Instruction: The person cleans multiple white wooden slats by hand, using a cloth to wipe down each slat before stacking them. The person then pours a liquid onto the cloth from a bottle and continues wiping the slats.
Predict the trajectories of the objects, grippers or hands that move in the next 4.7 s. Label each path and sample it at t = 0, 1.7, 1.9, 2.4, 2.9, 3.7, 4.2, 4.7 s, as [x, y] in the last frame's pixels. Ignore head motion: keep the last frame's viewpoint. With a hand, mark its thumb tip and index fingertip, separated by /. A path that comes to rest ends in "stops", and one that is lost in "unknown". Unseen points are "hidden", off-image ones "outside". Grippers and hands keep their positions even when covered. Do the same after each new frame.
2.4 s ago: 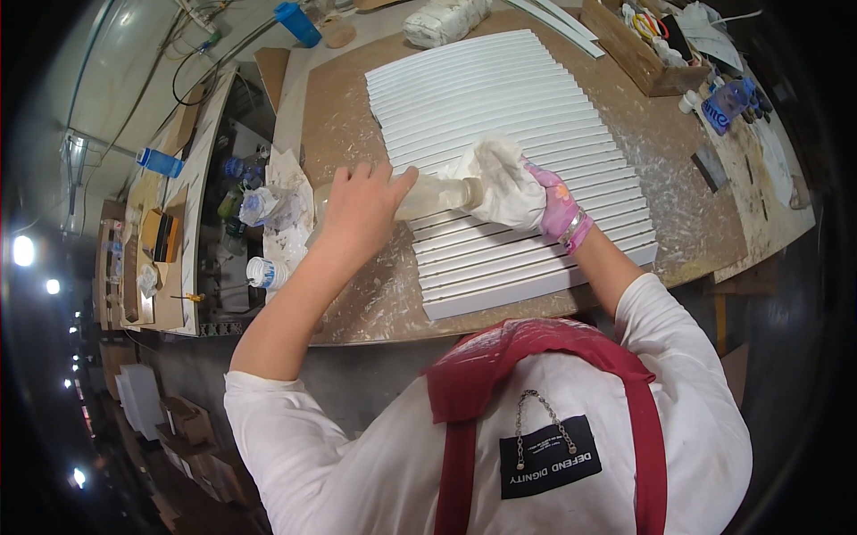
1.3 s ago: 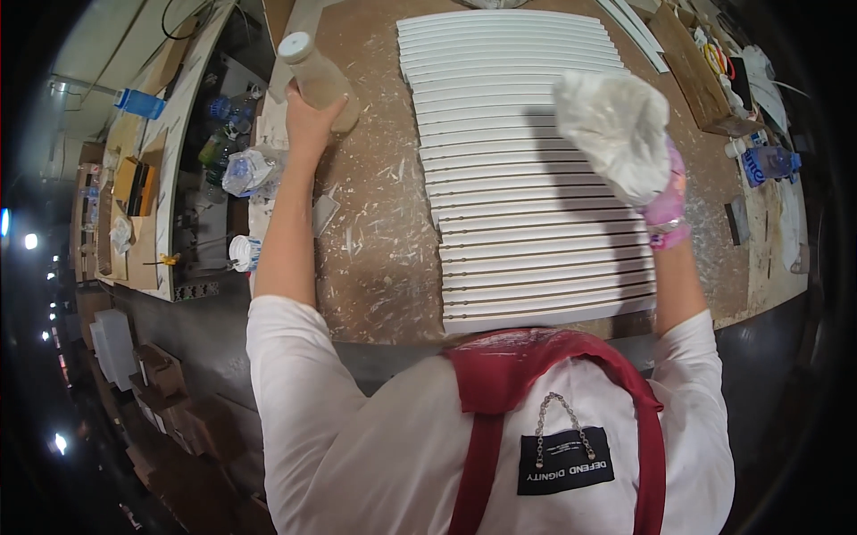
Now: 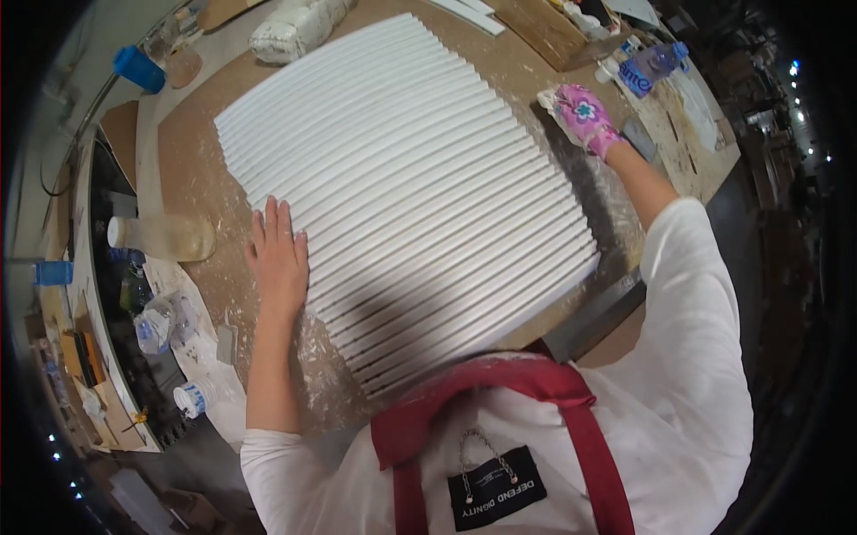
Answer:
white wiping cloth: [560, 114] [354, 171] [266, 161] [238, 239] [235, 269] [265, 204] [319, 136] [305, 98]
left hand: [298, 236]/[282, 205] [354, 139]/[348, 118] [297, 145]/[300, 132] [285, 220]/[275, 198] [273, 283]/[266, 263] [276, 227]/[269, 215] [300, 161]/[284, 137] [321, 127]/[294, 109]
right hand: [545, 108]/[544, 105] [436, 122]/[415, 115] [455, 112]/[455, 81] [463, 128]/[457, 96] [459, 127]/[455, 95] [465, 129]/[460, 97] [423, 90]/[420, 60] [420, 90]/[419, 61]

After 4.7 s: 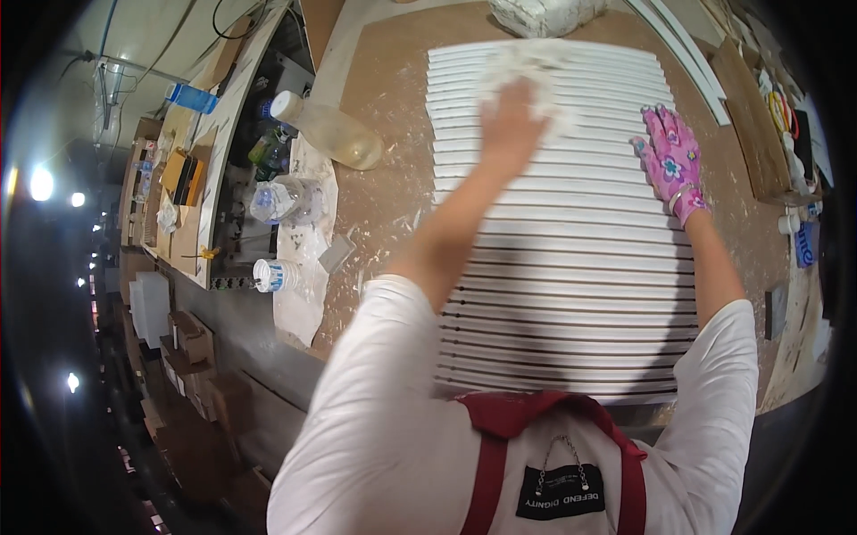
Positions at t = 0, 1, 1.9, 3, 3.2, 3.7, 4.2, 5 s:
white wiping cloth: [533, 83] [571, 84] [482, 47] [502, 73] [604, 82] [595, 90] [700, 127] [662, 149]
left hand: [536, 118]/[517, 86] [566, 95]/[557, 67] [458, 46]/[463, 39] [460, 65]/[449, 50] [463, 64]/[456, 51] [464, 64]/[456, 49] [464, 62]/[457, 47] [443, 68]/[440, 52]
right hand: [639, 141]/[650, 112] [639, 142]/[648, 112] [631, 135]/[643, 100] [511, 64]/[507, 51] [595, 66]/[590, 63] [587, 96]/[582, 85] [687, 93]/[696, 101] [668, 165]/[666, 146]

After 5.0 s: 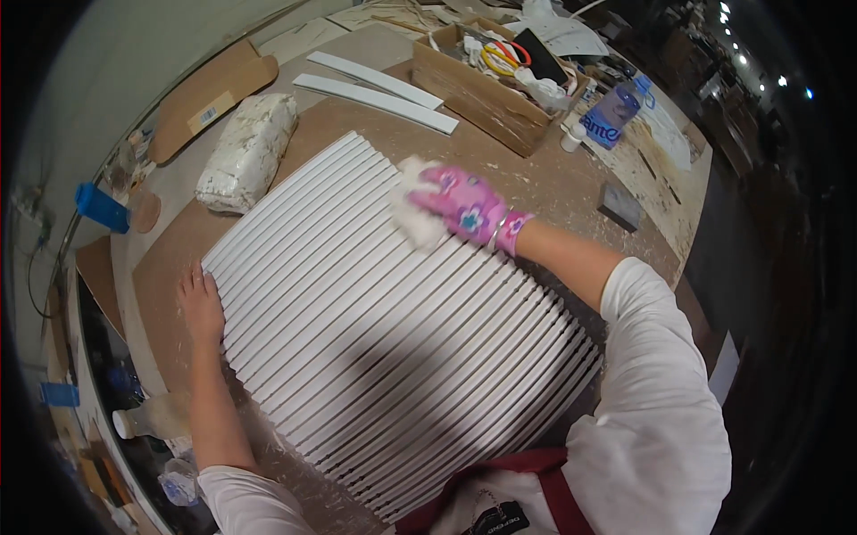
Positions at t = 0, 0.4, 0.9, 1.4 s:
white wiping cloth: [416, 205] [529, 176] stops
left hand: [206, 279]/[196, 264] [215, 275]/[196, 255] outside/[360, 518] unknown
right hand: [429, 218]/[415, 205] [487, 262]/[478, 219] [485, 271]/[475, 233] [479, 262]/[470, 224]

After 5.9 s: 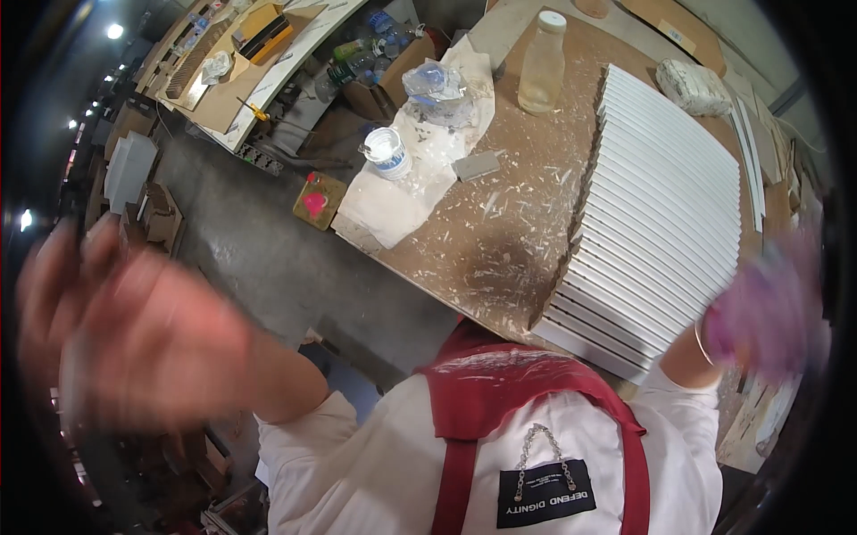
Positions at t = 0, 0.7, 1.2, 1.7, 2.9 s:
small gray sanding block: [477, 166] [477, 156] [453, 179] [451, 163] [415, 159]
left hand: [153, 195]/[151, 163] [379, 140]/[369, 143] [394, 147]/[394, 152] [385, 147]/[385, 153] [351, 174]/[352, 173]
right hand: [771, 262]/[776, 203] [478, 153]/[473, 148] [471, 171]/[455, 172] [465, 164]/[450, 170] [430, 152]/[410, 156]

